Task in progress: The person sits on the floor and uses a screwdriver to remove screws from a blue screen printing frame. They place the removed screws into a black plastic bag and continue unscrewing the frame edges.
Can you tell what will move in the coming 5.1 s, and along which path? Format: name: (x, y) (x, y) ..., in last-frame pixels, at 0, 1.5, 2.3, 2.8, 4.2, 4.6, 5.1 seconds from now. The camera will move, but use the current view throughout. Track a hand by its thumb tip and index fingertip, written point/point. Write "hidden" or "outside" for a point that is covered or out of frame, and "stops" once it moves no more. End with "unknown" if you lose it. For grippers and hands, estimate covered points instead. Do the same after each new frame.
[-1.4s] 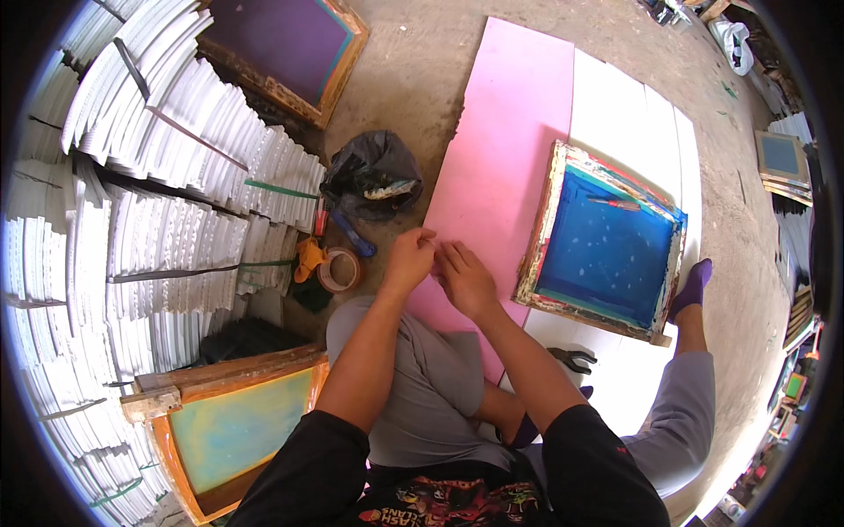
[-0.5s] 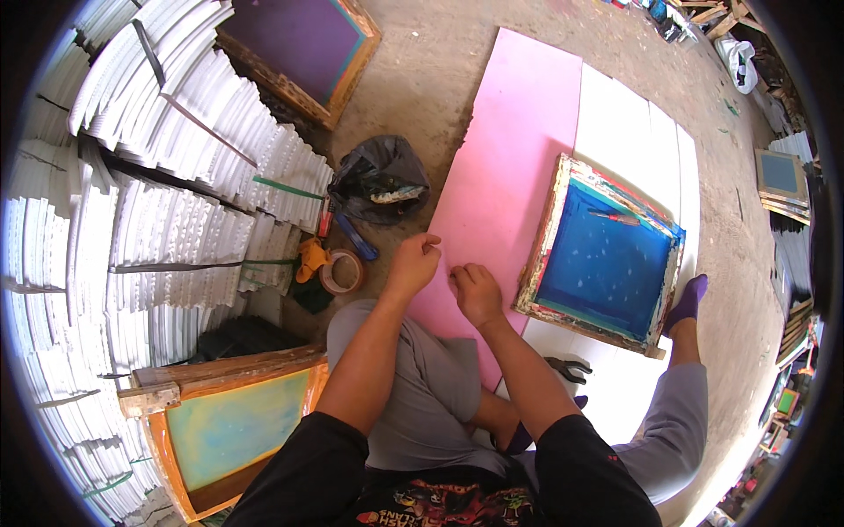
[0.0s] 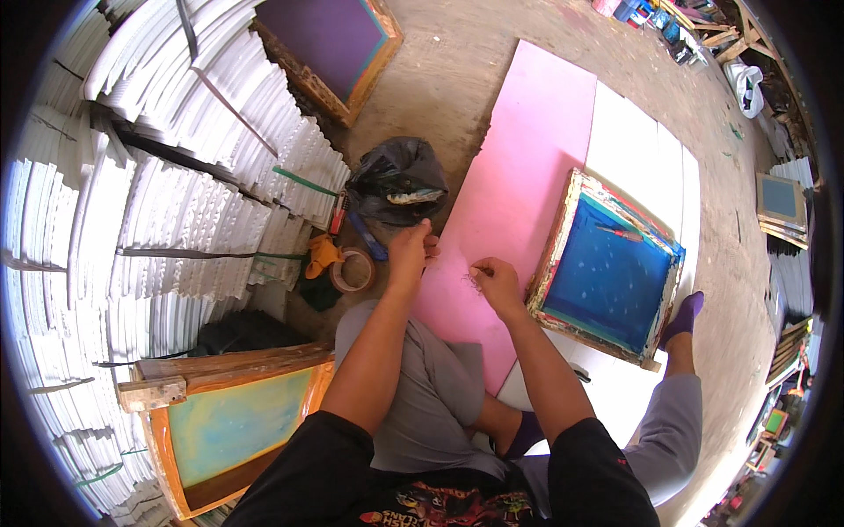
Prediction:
bunch of small metal fasteners: (472, 277) (409, 199) hidden hidden hidden hidden hidden
left hand: (427, 222)/(429, 230) (424, 233)/(426, 230) (450, 308)/(455, 273) (453, 272)/(460, 255) (429, 222)/(431, 233) (410, 219)/(417, 231) (440, 237)/(433, 231)
right hand: (470, 270)/(472, 269) (420, 201)/(415, 187) (460, 308)/(488, 276) (465, 286)/(473, 267) (473, 237)/(479, 241) (407, 182)/(414, 182) (458, 226)/(458, 209)

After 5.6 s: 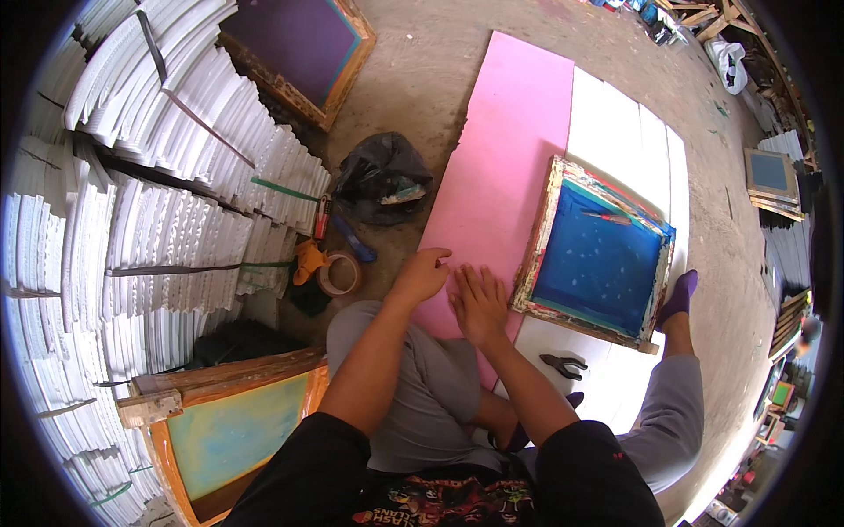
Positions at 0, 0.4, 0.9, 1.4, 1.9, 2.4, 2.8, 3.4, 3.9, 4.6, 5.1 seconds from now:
black pliers: (563, 365) (563, 365) (563, 365) (563, 365) (563, 365) (563, 365) (563, 365) (563, 365) (563, 365) (563, 369) (583, 371)
left hand: (446, 266)/(449, 252) (449, 263)/(449, 252) (443, 247)/(442, 241) (385, 210)/(395, 226) (383, 217)/(381, 224) (390, 220)/(384, 218) (393, 220)/(388, 216) (405, 223)/(402, 218) (411, 226)/(411, 223) (482, 310)/(497, 283) (521, 311)/(531, 291)
right hand: (460, 297)/(463, 272) (466, 275)/(466, 264) (463, 263)/(470, 263) (393, 184)/(390, 175) (429, 266)/(440, 240) (409, 289)/(426, 256) (420, 288)/(434, 258) (426, 322)/(414, 298) (412, 296)/(419, 265) (543, 363)/(557, 348) (550, 361)/(564, 350)

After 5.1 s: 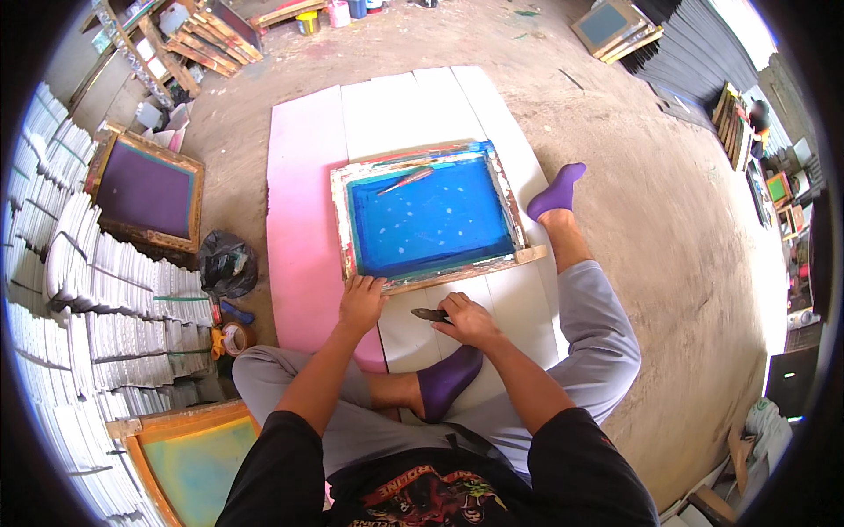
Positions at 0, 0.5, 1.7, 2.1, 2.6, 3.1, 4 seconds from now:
blue screen printing frame: (429, 217) (423, 238) (421, 237) (423, 235) (420, 232) stops
black pliers: (434, 315) (457, 233) (464, 248) stops
red-handled screwdriver: (406, 180) (406, 180) (392, 226) (399, 307) (358, 325) (377, 313) (379, 298)
left hand: (387, 299)/(383, 279) (381, 327)/(380, 311) (361, 316)/(357, 319) (358, 310)/(356, 311) (357, 314)/(353, 311) (356, 317)/(354, 316) (346, 317)/(341, 320)
right hand: (436, 326)/(445, 309) (451, 247)/(468, 237) (404, 235)/(405, 227) (405, 311)/(408, 302) (370, 328)/(373, 316) (391, 321)/(389, 306) (387, 304)/(384, 289)

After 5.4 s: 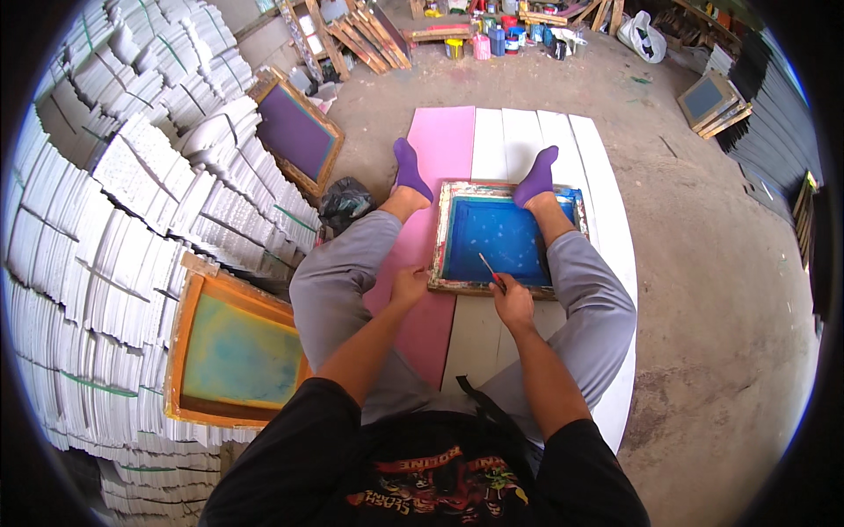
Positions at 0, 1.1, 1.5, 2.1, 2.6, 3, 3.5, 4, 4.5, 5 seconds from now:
red-handled screwdriver: (494, 275) (453, 303) (453, 305) (445, 310) (451, 298) (451, 301) (465, 287) (451, 312) stops
left hand: (425, 271)/(419, 269) (432, 306)/(434, 307) (432, 306)/(434, 308) (430, 310)/(432, 309) (433, 304)/(432, 305) (432, 305)/(432, 306) (429, 293)/(427, 291) stops
right hand: (491, 287)/(497, 278) (460, 310)/(454, 298) (459, 315)/(453, 300) (455, 315)/(451, 305) (459, 302)/(453, 294) (460, 311)/(453, 299) (465, 289)/(467, 286) (454, 316)/(459, 314) stops

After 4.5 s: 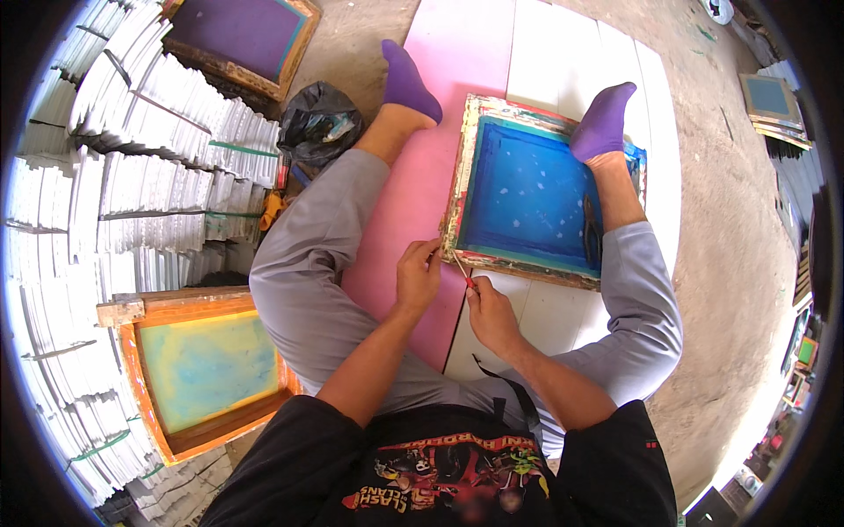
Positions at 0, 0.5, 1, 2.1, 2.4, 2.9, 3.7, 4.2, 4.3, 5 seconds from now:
red-handled screwdriver: (468, 279) (467, 272) (467, 281) (476, 270) (484, 267) (474, 278) (455, 274) (483, 305) stops
paint-stained tape strip: hidden hidden hidden hidden hidden hidden (457, 224) (454, 233) (455, 232) (468, 205)
left hand: (439, 251)/(440, 239) (440, 252)/(441, 239) (441, 252)/(442, 238) (446, 252)/(445, 241) (446, 249)/(447, 243) (443, 242)/(439, 236) (449, 242)/(445, 240) (446, 246)/(446, 219) (449, 249)/(447, 218) (454, 234)/(445, 219)
right hand: (470, 291)/(474, 285) (468, 283)/(472, 278) (468, 291)/(470, 287) (474, 281)/(473, 275) (484, 277)/(484, 270) (477, 287)/(480, 280) (455, 253)/(458, 242) (454, 244)/(457, 243) (457, 240)/(460, 239) (481, 195)/(483, 196)

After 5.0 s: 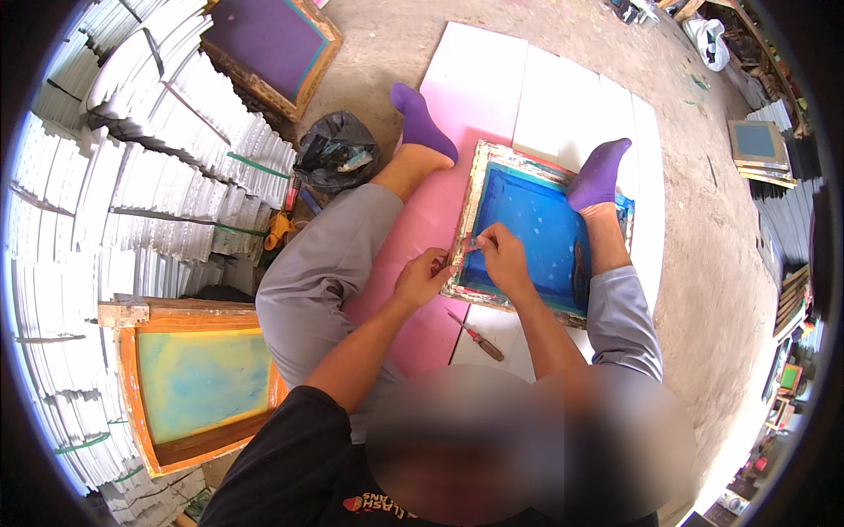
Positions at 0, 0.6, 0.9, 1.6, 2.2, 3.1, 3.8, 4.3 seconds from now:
paint-stained tape strip: (471, 245) (498, 183) (523, 146) (454, 228) (453, 251) stops
left hand: (454, 272)/(447, 257) (456, 271)/(447, 257) (455, 271)/(446, 258) (462, 243)/(454, 226) (453, 253)/(449, 261) stops
right hand: (485, 237)/(486, 238) (531, 157)/(532, 159) (561, 118)/(560, 123) (460, 217)/(460, 223) (485, 163)/(495, 164) (492, 165)/(496, 170) (488, 165)/(491, 164) (501, 160)/(503, 158)

